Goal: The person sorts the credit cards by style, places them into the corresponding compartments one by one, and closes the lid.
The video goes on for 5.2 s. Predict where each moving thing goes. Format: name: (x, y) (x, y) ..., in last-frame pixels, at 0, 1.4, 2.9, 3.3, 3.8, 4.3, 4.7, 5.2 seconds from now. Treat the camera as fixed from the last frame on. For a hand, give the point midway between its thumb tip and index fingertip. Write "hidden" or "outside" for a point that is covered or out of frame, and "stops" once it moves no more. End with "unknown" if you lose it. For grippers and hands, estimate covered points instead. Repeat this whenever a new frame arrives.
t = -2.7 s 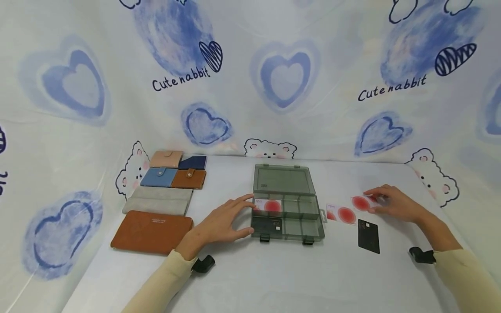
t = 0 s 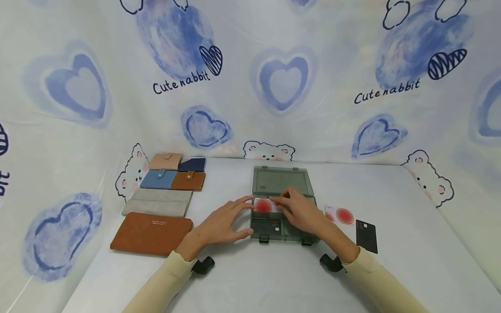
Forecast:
white card with red circles: (339, 215) (338, 213) (328, 200) (317, 188) (278, 200) (267, 205) stops
right hand: (273, 206) (336, 212) (332, 195) (323, 184) (282, 197) (273, 204) (272, 208) (306, 202)

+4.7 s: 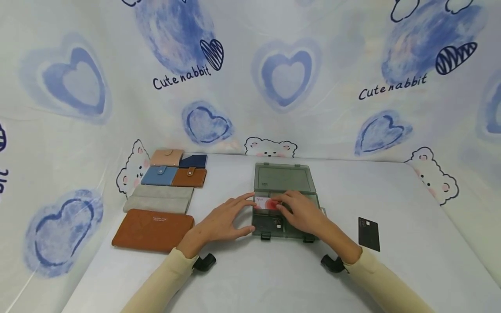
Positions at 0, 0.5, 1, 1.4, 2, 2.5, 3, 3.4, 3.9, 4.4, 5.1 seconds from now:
black credit card: (369, 234) (369, 234) (369, 234) (373, 238) (375, 241) (375, 240) (379, 240) (367, 234) (313, 217) (275, 221) (266, 220)
right hand: (273, 205) (308, 200) (349, 215) (368, 231) (376, 241) (379, 241) (382, 243) (373, 230) (320, 214) (278, 217) (269, 225)

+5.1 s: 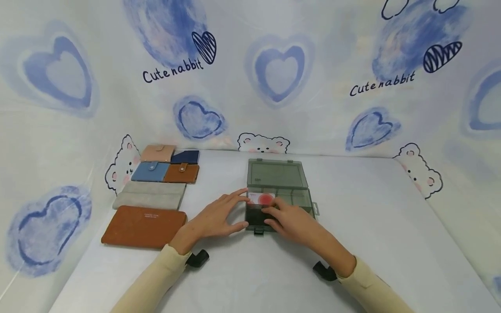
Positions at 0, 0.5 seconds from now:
left hand: (248, 215) (242, 194)
right hand: (262, 220) (272, 202)

